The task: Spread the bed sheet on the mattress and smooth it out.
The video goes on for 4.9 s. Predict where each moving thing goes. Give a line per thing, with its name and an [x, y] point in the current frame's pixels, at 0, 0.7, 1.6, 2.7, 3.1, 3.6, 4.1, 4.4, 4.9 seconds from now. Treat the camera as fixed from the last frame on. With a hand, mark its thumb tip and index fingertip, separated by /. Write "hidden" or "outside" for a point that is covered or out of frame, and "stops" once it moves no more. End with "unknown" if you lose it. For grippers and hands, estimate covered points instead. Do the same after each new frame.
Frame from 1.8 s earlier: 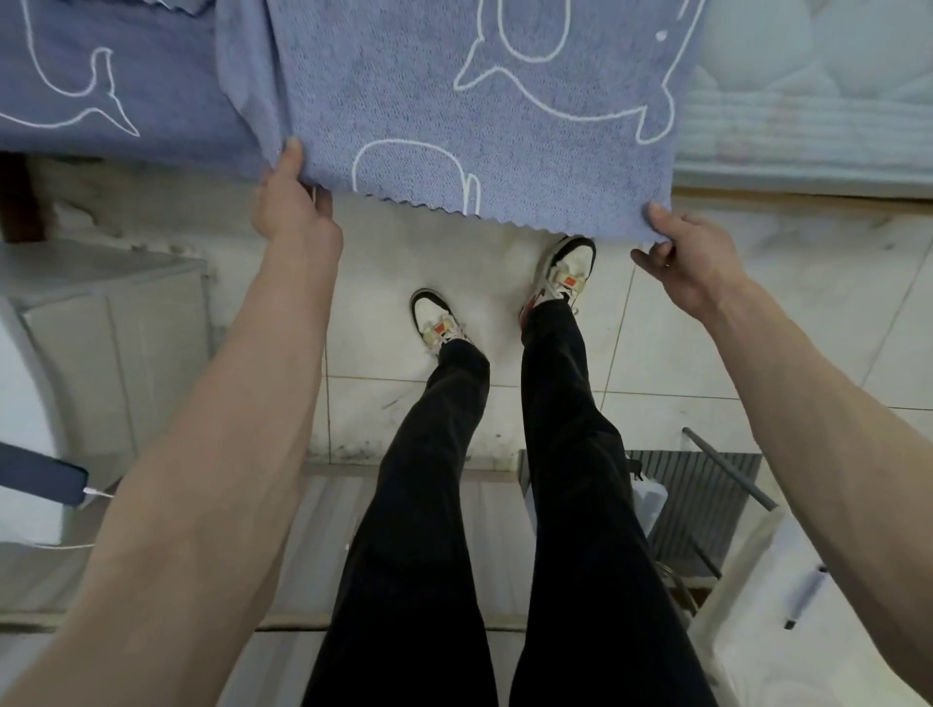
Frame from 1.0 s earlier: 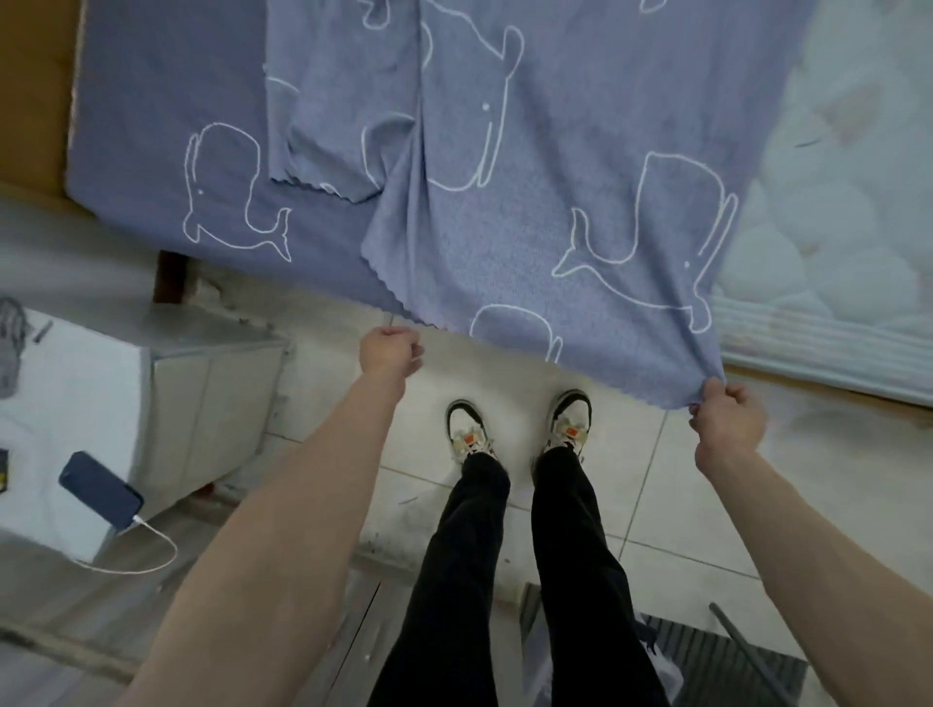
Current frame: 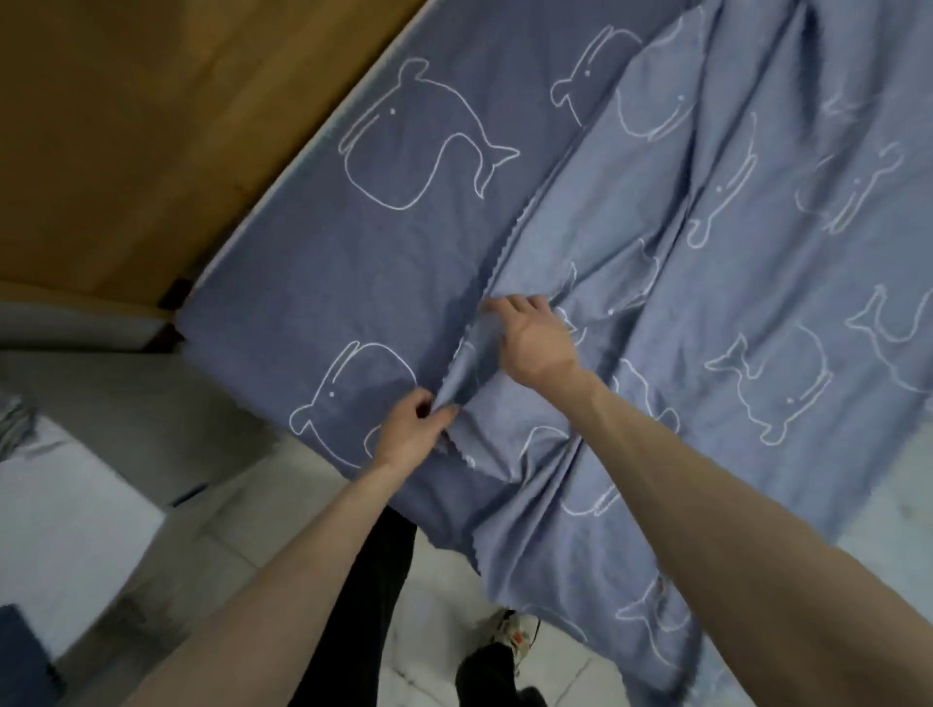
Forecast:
blue whale-print bed sheet: [641, 277] [585, 202] [485, 139] [446, 320] [432, 315] [421, 321] [414, 351] [427, 314] [466, 323]
left hand: [451, 406]/[435, 417] [355, 373]/[323, 353] [141, 374]/[153, 363] [177, 361]/[200, 358] [162, 349]/[186, 348] [160, 355]/[176, 358] [166, 349]/[156, 356] [161, 343]/[147, 349] [176, 346]/[218, 348]
right hand: [508, 335]/[492, 301] [420, 273]/[391, 256] [272, 216]/[283, 213] [250, 227]/[260, 228] [243, 221]/[258, 226] [240, 216]/[259, 217] [234, 267]/[225, 240] [331, 418]/[352, 393] [410, 438]/[428, 435]

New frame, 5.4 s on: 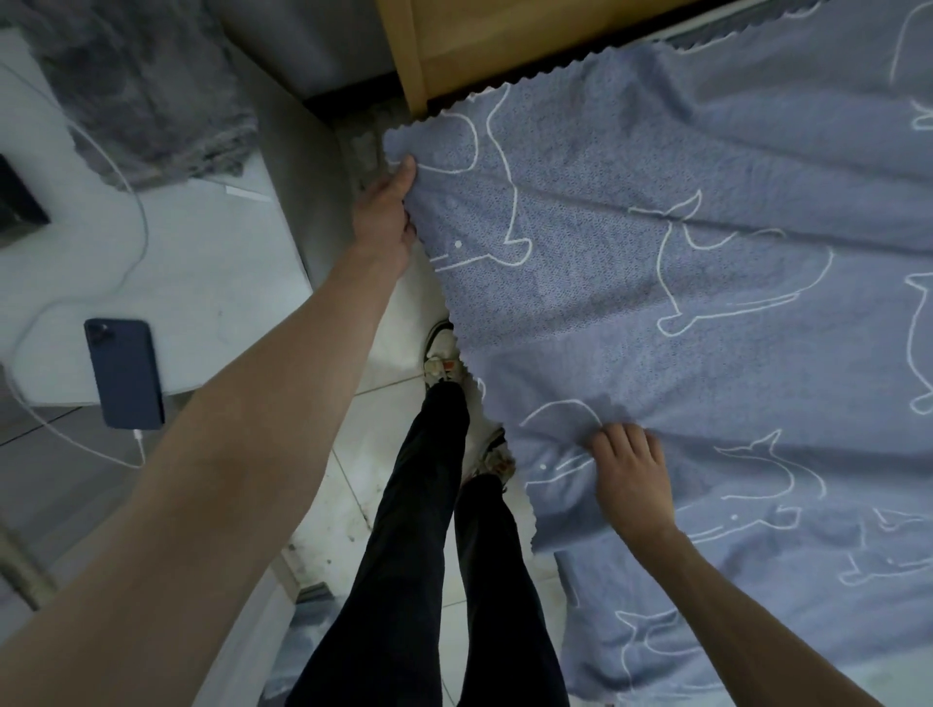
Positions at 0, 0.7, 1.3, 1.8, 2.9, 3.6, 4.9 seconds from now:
blue whale-print bed sheet: [722, 350] [733, 383] [736, 481] [722, 496] [705, 478] [703, 480] [742, 508]
left hand: [419, 168]/[419, 176] [475, 304]/[482, 318] [536, 435]/[513, 425] [506, 425]/[500, 431] [535, 448]/[524, 450] [504, 437]/[500, 445] [577, 564]/[562, 539]
right hand: [618, 464]/[603, 450] [633, 542]/[625, 512] [626, 563]/[616, 551] [608, 578]/[615, 575] [592, 559]/[595, 549] [575, 564]/[583, 549] [681, 650]/[689, 655]

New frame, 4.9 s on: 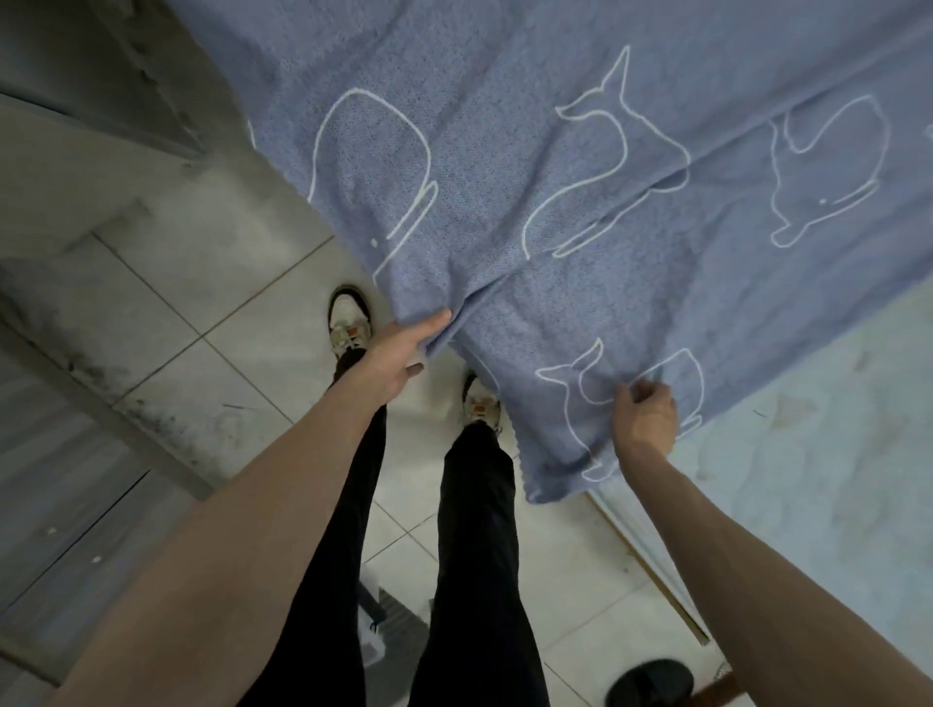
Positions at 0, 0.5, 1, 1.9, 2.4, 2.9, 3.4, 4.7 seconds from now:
blue whale-print bed sheet: [620, 168] [703, 198] [716, 199] [736, 203] [743, 194] [737, 199] [733, 220] [742, 243]
left hand: [453, 307]/[446, 307] [440, 339]/[439, 337] [573, 409]/[541, 412] [610, 473]/[606, 489] [591, 459]/[603, 485] [604, 488]/[620, 500] [591, 455]/[589, 467] [602, 477]/[600, 498]
right hand: [624, 386]/[639, 394] [673, 386]/[672, 399] [676, 326]/[669, 328] [743, 375]/[743, 379] [759, 388]/[761, 399] [775, 401]/[762, 399] [731, 364]/[735, 346] [761, 376]/[773, 377]

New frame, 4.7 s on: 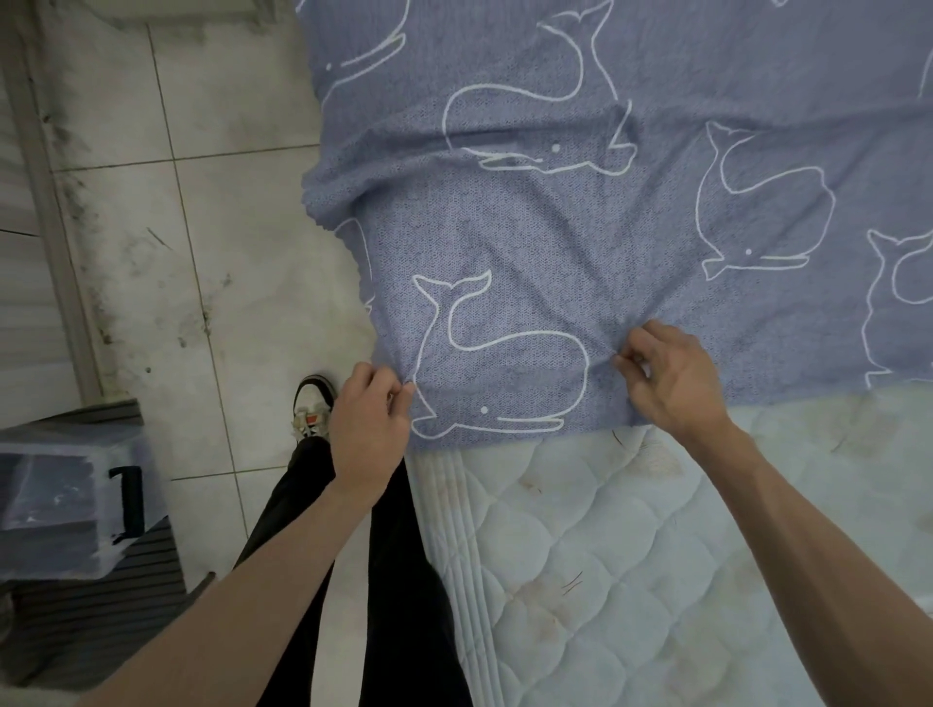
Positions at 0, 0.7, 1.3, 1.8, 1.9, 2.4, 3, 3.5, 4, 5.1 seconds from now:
blue whale-print bed sheet: [634, 153] [633, 165] [622, 160] [615, 154] [619, 159] [613, 172] [610, 209] [600, 222] [601, 244] [603, 258]
left hand: [409, 387]/[392, 404] [416, 383]/[402, 383] [416, 378]/[401, 386] [394, 396]/[396, 389] [401, 400]/[403, 393] [423, 433]/[428, 419] [409, 409]/[393, 412] [403, 431]/[387, 444] [398, 487]/[393, 482] [349, 430]/[345, 422]
right hand: [624, 363]/[634, 364] [603, 365]/[619, 369] [588, 355]/[594, 351] [608, 381]/[606, 380] [608, 385]/[604, 383] [605, 402]/[606, 401] [586, 419]/[602, 416] [609, 432]/[610, 432] [628, 482]/[621, 475] [666, 445]/[687, 450]

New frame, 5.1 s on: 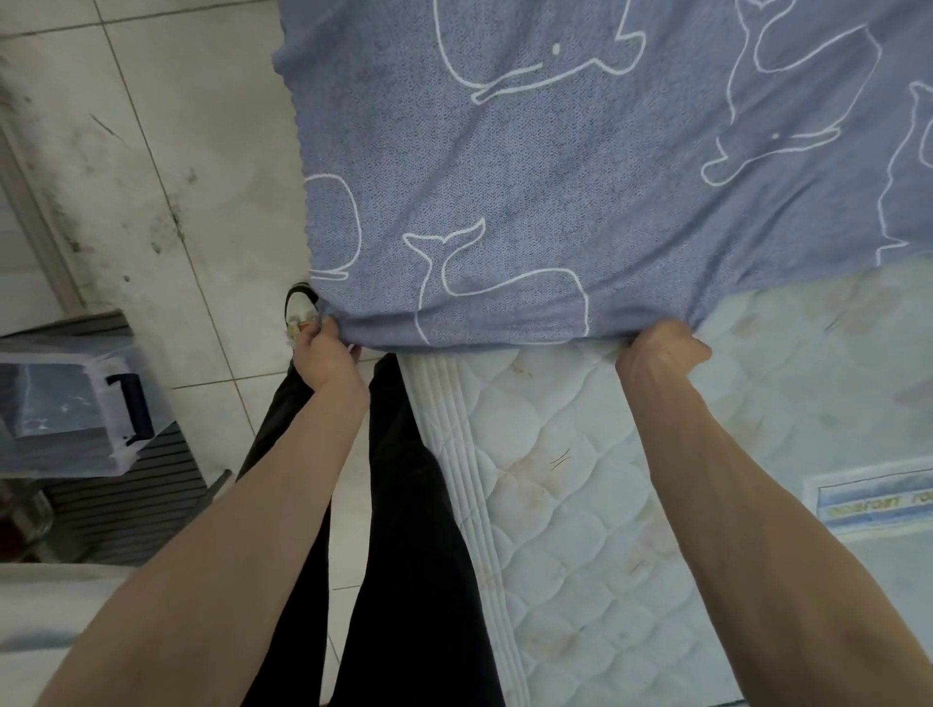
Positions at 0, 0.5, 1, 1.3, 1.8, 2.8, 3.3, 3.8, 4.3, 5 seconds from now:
blue whale-print bed sheet: [605, 117] [596, 126] [593, 123] [589, 124] [589, 120] [618, 93] [675, 57] [702, 29] [757, 23] outside
left hand: [336, 322]/[332, 315] [383, 302]/[373, 298] [355, 336]/[331, 331] [371, 338]/[366, 346] [347, 351]/[351, 365] [384, 411]/[381, 410] [407, 404]/[399, 384] [512, 394]/[532, 380] [514, 435]/[532, 417] [662, 403]/[677, 384]
right hand: [659, 328]/[680, 333] [654, 316]/[647, 316] [662, 314]/[657, 323] [619, 310]/[616, 319] [603, 326]/[594, 332] [560, 377]/[558, 373] [670, 364]/[654, 375] [794, 313]/[788, 333] [776, 341]/[766, 343] [916, 323]/[886, 329]

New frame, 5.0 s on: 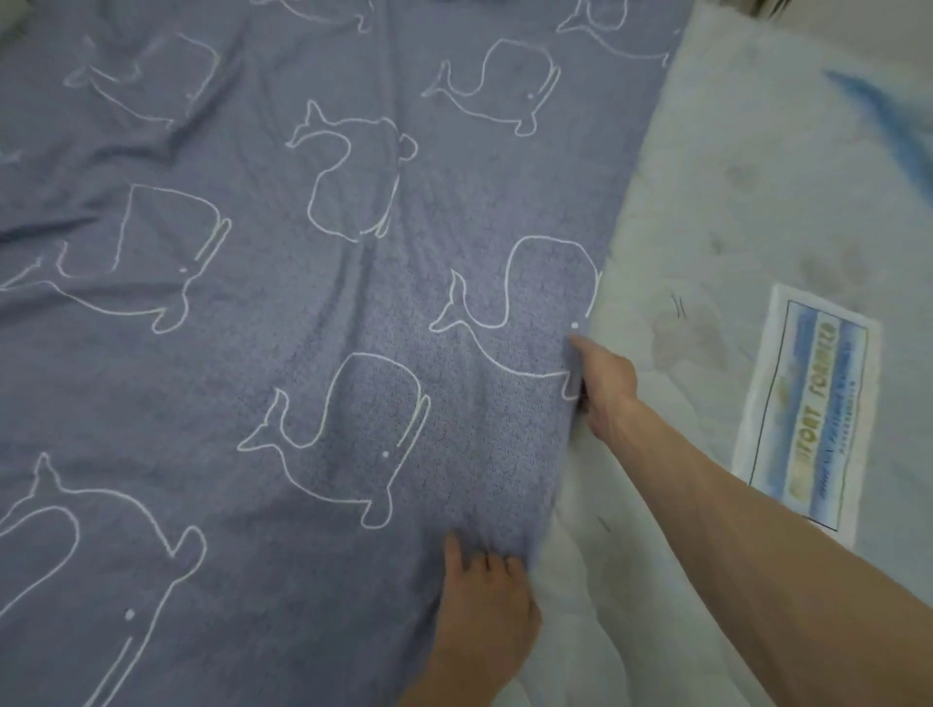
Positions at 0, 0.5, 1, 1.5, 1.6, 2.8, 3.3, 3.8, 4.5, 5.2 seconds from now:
blue whale-print bed sheet: [299, 277] [321, 265] [289, 347] [154, 475] [144, 505] outside outside [334, 282] [334, 282] outside
left hand: [506, 637]/[486, 610] [502, 584]/[511, 595] outside outside outside outside outside outside outside outside
right hand: [564, 342]/[564, 359] [585, 339]/[590, 354] unknown

